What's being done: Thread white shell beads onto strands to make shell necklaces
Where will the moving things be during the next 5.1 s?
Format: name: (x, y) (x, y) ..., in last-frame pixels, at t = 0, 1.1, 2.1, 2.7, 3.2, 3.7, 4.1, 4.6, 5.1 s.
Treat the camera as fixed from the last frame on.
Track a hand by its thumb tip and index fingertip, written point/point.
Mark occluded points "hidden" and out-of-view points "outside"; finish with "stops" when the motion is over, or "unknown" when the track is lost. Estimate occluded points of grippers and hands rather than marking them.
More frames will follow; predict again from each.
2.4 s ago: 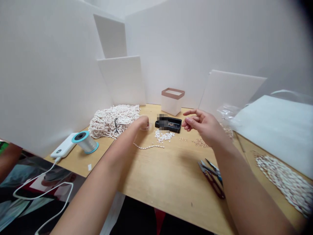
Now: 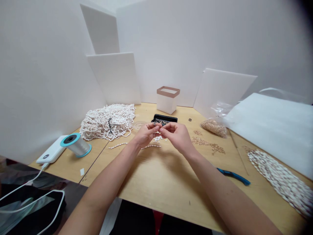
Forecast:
partly threaded white shell bead strand: (143, 148) (140, 149) (129, 144) (145, 148) (141, 149) (142, 148) stops
left hand: (160, 128)/(160, 126) (160, 128)/(160, 129) (153, 136)/(153, 138) (161, 128)/(161, 128) (161, 132)/(160, 131) (157, 128)/(156, 126) stops

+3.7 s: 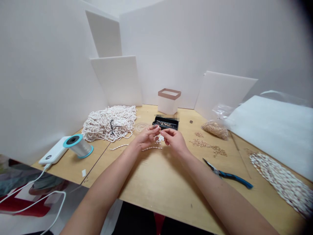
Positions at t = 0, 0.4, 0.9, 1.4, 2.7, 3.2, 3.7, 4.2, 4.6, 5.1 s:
left hand: (159, 129)/(158, 127) (159, 130)/(158, 128) (159, 130)/(158, 128) (159, 131)/(158, 128) (161, 133)/(161, 129) (160, 133)/(160, 132) stops

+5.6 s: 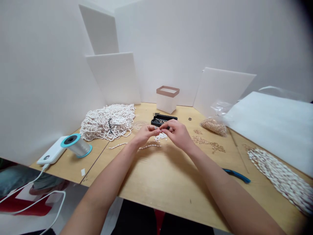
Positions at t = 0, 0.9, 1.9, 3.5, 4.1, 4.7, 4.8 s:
partly threaded white shell bead strand: (141, 148) (141, 148) (139, 149) (138, 151) (135, 152) (128, 141) (129, 139)
left hand: (161, 132)/(161, 134) (161, 131)/(162, 130) (158, 135)/(158, 134) (144, 127)/(144, 126) (146, 119)/(147, 120) (161, 120)/(162, 122) (163, 120)/(163, 121)
right hand: (163, 129)/(161, 130) (165, 128)/(164, 130) (192, 106)/(194, 109) (171, 120)/(172, 121) (164, 123)/(165, 126) (166, 122)/(165, 125) (166, 121)/(165, 124)

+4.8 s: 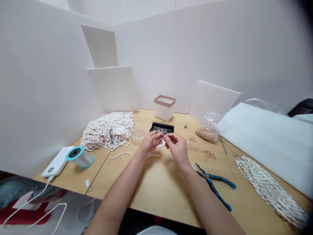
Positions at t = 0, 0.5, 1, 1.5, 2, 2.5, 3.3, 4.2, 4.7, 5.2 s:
partly threaded white shell bead strand: (132, 154) (134, 152) (134, 151) (134, 151) (133, 152) (134, 152) (143, 159) (146, 159) (134, 154) (134, 154)
left hand: (161, 135)/(162, 136) (161, 138)/(160, 138) (161, 140)/(160, 139) (161, 140)/(160, 139) (160, 139)/(161, 138) (160, 139)/(160, 138) (161, 142)/(162, 142) (159, 145)/(158, 146) (162, 138)/(162, 138) (162, 138)/(163, 139)
right hand: (165, 137)/(164, 139) (163, 139)/(161, 139) (162, 140)/(161, 141) (162, 141)/(161, 143) (162, 141)/(160, 141) (162, 141)/(160, 141) (175, 137)/(174, 138) (173, 137)/(172, 139) (164, 141)/(163, 141) (164, 141)/(163, 141)

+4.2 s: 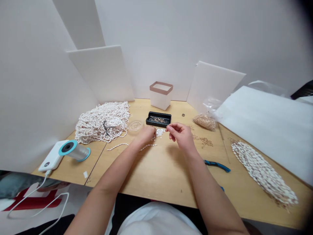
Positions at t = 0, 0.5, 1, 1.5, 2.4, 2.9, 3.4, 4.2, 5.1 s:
partly threaded white shell bead strand: (141, 149) (128, 146) (128, 146) (128, 146) (128, 146) (129, 146) (129, 146) (127, 146) (135, 146)
left hand: (155, 135)/(154, 136) (157, 128)/(157, 128) (158, 128)/(159, 129) (158, 129)/(159, 129) (158, 130)/(157, 129) (158, 130)/(157, 130) (158, 131)/(158, 130) (158, 132)/(159, 131) (149, 132)/(149, 133)
right hand: (168, 127)/(167, 128) (159, 131)/(159, 131) (159, 131)/(158, 131) (159, 131)/(158, 131) (158, 131)/(159, 131) (158, 131)/(159, 130) (158, 131)/(158, 132) (159, 129)/(158, 129) (186, 101)/(189, 104)

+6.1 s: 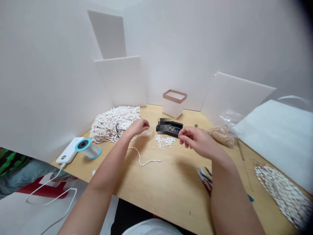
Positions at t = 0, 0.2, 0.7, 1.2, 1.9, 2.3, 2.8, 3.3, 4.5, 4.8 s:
partly threaded white shell bead strand: (139, 162) (140, 162) (140, 163) (140, 163) (142, 164) (146, 163) (148, 160) stops
left hand: (148, 129)/(149, 129) (150, 130)/(150, 130) (149, 130)/(148, 129) (150, 131)/(150, 130) (158, 120)/(157, 122) (168, 123)/(169, 125) (171, 123)/(171, 125) stops
right hand: (181, 137)/(181, 140) (182, 135)/(182, 138) (182, 134)/(182, 137) (181, 134)/(181, 137) (173, 130)/(173, 131) (172, 126)/(175, 124) (172, 126)/(177, 124) stops

